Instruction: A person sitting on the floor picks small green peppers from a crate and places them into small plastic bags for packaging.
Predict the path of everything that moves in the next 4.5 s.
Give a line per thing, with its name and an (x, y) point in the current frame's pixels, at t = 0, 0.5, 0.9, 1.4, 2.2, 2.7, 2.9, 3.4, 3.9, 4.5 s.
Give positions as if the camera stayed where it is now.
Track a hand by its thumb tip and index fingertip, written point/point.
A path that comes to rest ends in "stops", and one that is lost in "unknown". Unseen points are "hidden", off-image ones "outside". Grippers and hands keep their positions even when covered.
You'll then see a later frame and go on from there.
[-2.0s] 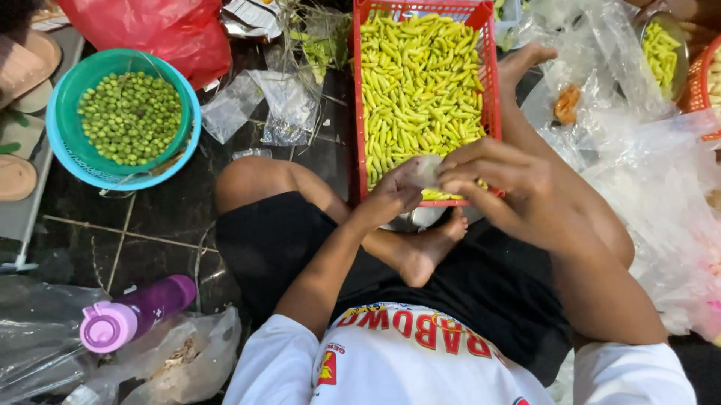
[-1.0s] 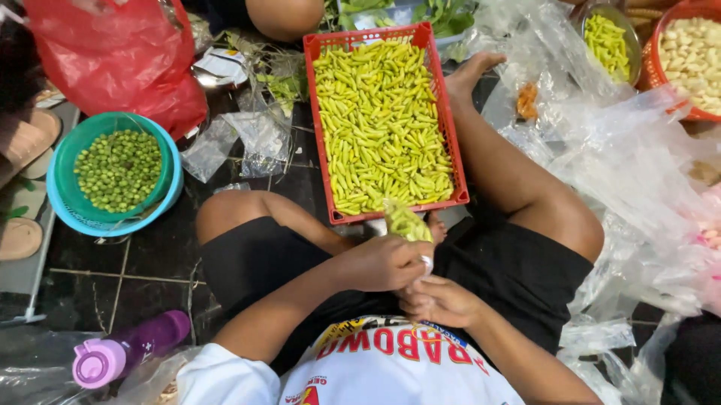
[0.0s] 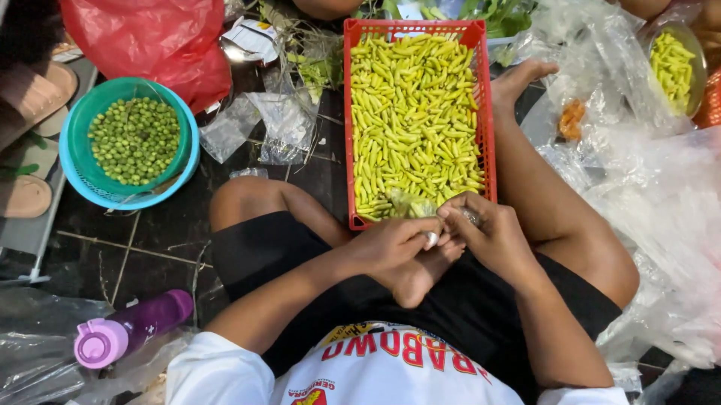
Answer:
small knotted plastic bag of green peppers: (413, 207) (401, 199) (403, 198) (407, 200) (410, 224) (418, 224) (409, 223) (414, 225) (416, 224) (420, 230)
left hand: (427, 241)/(445, 222) (413, 211)/(432, 198) (414, 231)/(435, 213) (411, 243)/(436, 234) (407, 247)/(409, 258) (414, 247)/(416, 259) (411, 247)/(409, 259) (408, 248)/(404, 259) (411, 252)/(405, 262) (408, 245)/(405, 256)
right hand: (437, 215)/(433, 212) (433, 211)/(430, 201) (420, 217)/(431, 208) (432, 226)/(438, 227) (416, 229)/(433, 218) (420, 241)/(421, 234) (412, 235)/(419, 236) (419, 242)/(423, 234) (422, 239)/(421, 234) (418, 255)/(422, 254)

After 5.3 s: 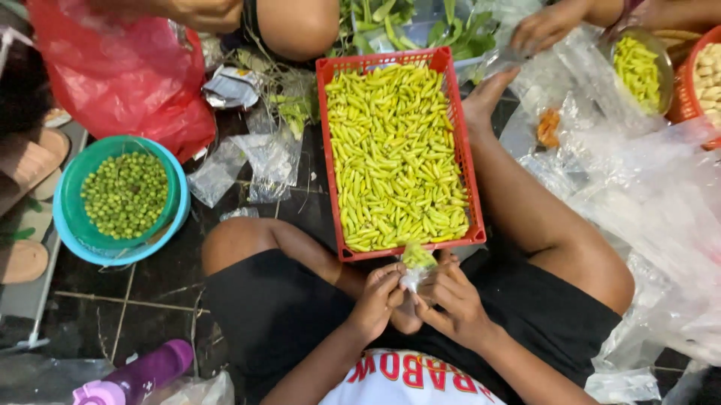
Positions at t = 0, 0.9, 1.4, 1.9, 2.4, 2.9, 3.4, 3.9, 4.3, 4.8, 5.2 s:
small knotted plastic bag of green peppers: (417, 262) (409, 265) (398, 261) (400, 267) (401, 263) (417, 262) (573, 136) (535, 93) stops
narrow clear plastic bag: hidden hidden hidden hidden hidden hidden hidden hidden (578, 168) (392, 225) (358, 230)
left hand: (404, 269)/(397, 285) (401, 274)/(389, 292) (391, 268)/(398, 272) (396, 272)/(400, 265) (404, 277)/(404, 263) (403, 276)/(402, 243) (388, 272)/(394, 271) (377, 262)/(385, 271) (373, 263)/(383, 266) (376, 271)/(380, 241) (380, 270)/(380, 251)
right hand: (416, 300)/(421, 301) (422, 303)/(425, 294) (407, 288)/(409, 287) (404, 285)/(409, 285) (404, 286)/(411, 287) (450, 264)/(451, 268) (606, 118)/(607, 132) (547, 182)/(563, 168) (590, 120)/(592, 119) (392, 198)/(382, 185) (386, 232)/(378, 214)

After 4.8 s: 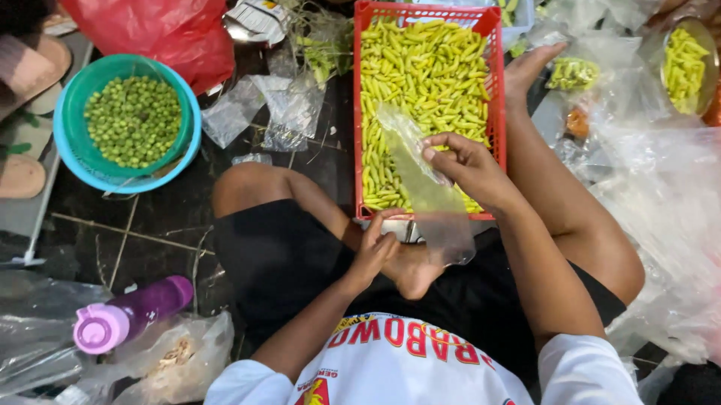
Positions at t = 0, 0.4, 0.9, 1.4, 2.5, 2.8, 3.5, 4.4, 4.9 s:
narrow clear plastic bag: (426, 186) (379, 190) (374, 194) (359, 164) (306, 160) (309, 153) (349, 185) (367, 194) (365, 175)
left hand: (396, 232)/(404, 203) (391, 234)/(394, 215) (400, 231)/(397, 208) (383, 228)/(389, 211) (385, 216)/(385, 202) (388, 222)/(383, 206) (381, 218)/(387, 225) (385, 221)/(395, 227) (387, 197)/(381, 204)
right hand: (430, 157)/(422, 143) (416, 192)/(411, 173) (440, 246)/(457, 222) (402, 198)/(396, 182) (377, 221)/(378, 174) (372, 227)/(376, 175) (393, 217)/(392, 206) (417, 191)/(411, 199) (381, 145)/(387, 122)

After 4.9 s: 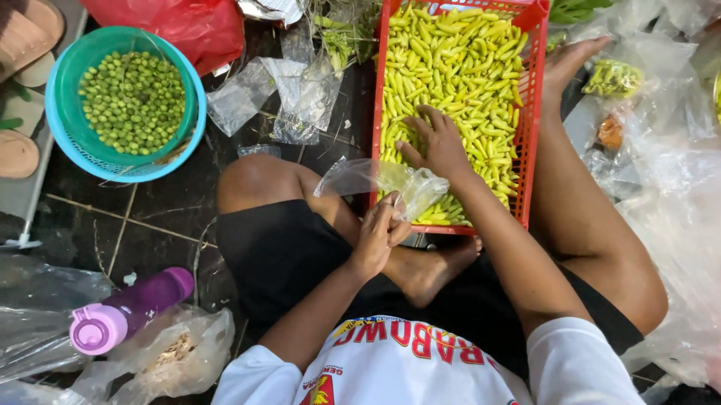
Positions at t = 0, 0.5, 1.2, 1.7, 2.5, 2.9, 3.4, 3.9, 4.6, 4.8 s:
narrow clear plastic bag: (381, 183) (387, 181) (377, 188) (377, 185) (385, 192) (389, 198) (393, 197) (403, 181) (381, 201) (384, 203)
handful of small green peppers: hidden hidden hidden (457, 185) (473, 188) (479, 184) (494, 184) (485, 188) (491, 198) (491, 189)
left hand: (403, 208)/(396, 216) (403, 206)/(404, 218) (402, 199)/(409, 214) (404, 192)/(411, 209) (432, 194)/(435, 209) (436, 193)/(443, 207) (445, 193)/(447, 210) (453, 189)/(465, 184) (449, 189)/(439, 227) (450, 189)/(450, 219)
right hand: (398, 146)/(406, 121) (445, 224)/(432, 219) (450, 135)/(464, 102) (440, 188)/(434, 157) (469, 167)/(461, 172) (474, 170)/(458, 171) (469, 204)/(468, 187) (470, 198)/(467, 181) (491, 213)/(465, 184) (487, 201)/(461, 176)

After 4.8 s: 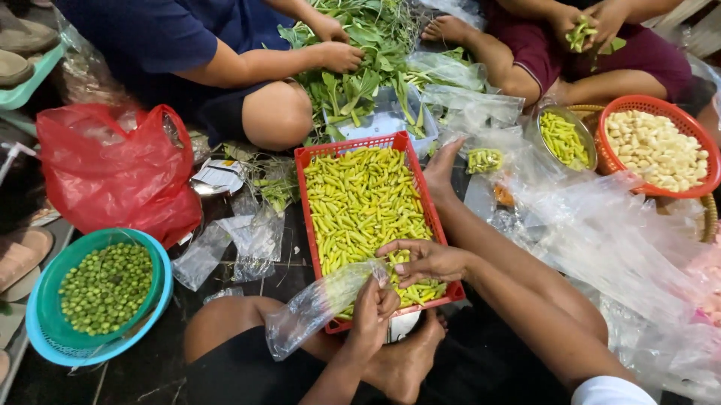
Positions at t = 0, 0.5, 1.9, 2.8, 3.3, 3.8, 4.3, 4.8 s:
narrow clear plastic bag: (324, 301) (341, 303) (344, 284) (344, 290) (345, 288) (320, 292) (327, 291) (319, 296)
left hand: (376, 273)/(383, 298) (382, 277)/(380, 297) (390, 285)/(392, 283) (377, 285)/(374, 284) (380, 297)/(377, 286) (353, 303)/(346, 298) (354, 304)/(351, 294) (351, 308)/(341, 303)
right hand: (397, 272)/(375, 259) (388, 265)/(382, 257) (399, 264)/(398, 251) (385, 276)/(378, 247) (377, 268)/(367, 233) (364, 267)/(346, 248) (369, 263)/(370, 251) (398, 247)/(397, 257)

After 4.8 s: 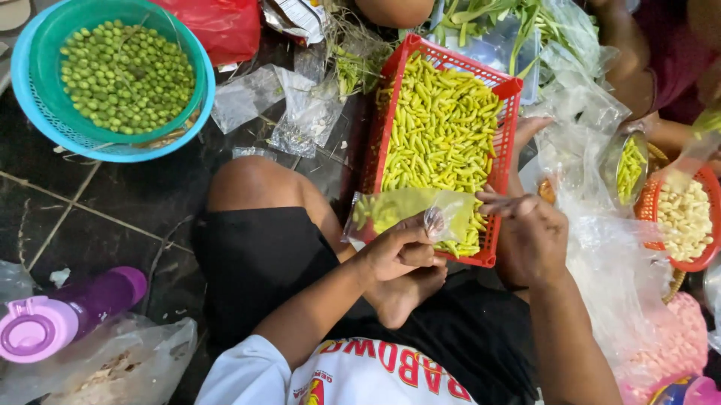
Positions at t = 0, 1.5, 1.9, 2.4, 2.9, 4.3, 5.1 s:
narrow clear plastic bag: (408, 216) (397, 207) (394, 211) (392, 214) (397, 216) (398, 219) (404, 202)
handful of small green peppers: hidden (475, 208) (463, 209) (454, 222) (458, 216) hidden hidden
left hand: (436, 243)/(433, 234) (432, 234)/(430, 227) (431, 231)/(436, 221) (433, 233)/(435, 225) (439, 239)/(436, 233) (426, 233)/(402, 239) (408, 218)/(404, 213)
right hand: (521, 208)/(511, 217) (473, 201)/(474, 193) (456, 220)/(449, 200) (459, 233)/(443, 218) (460, 233)/(455, 201) (442, 224)/(435, 213) (453, 186)/(447, 182)

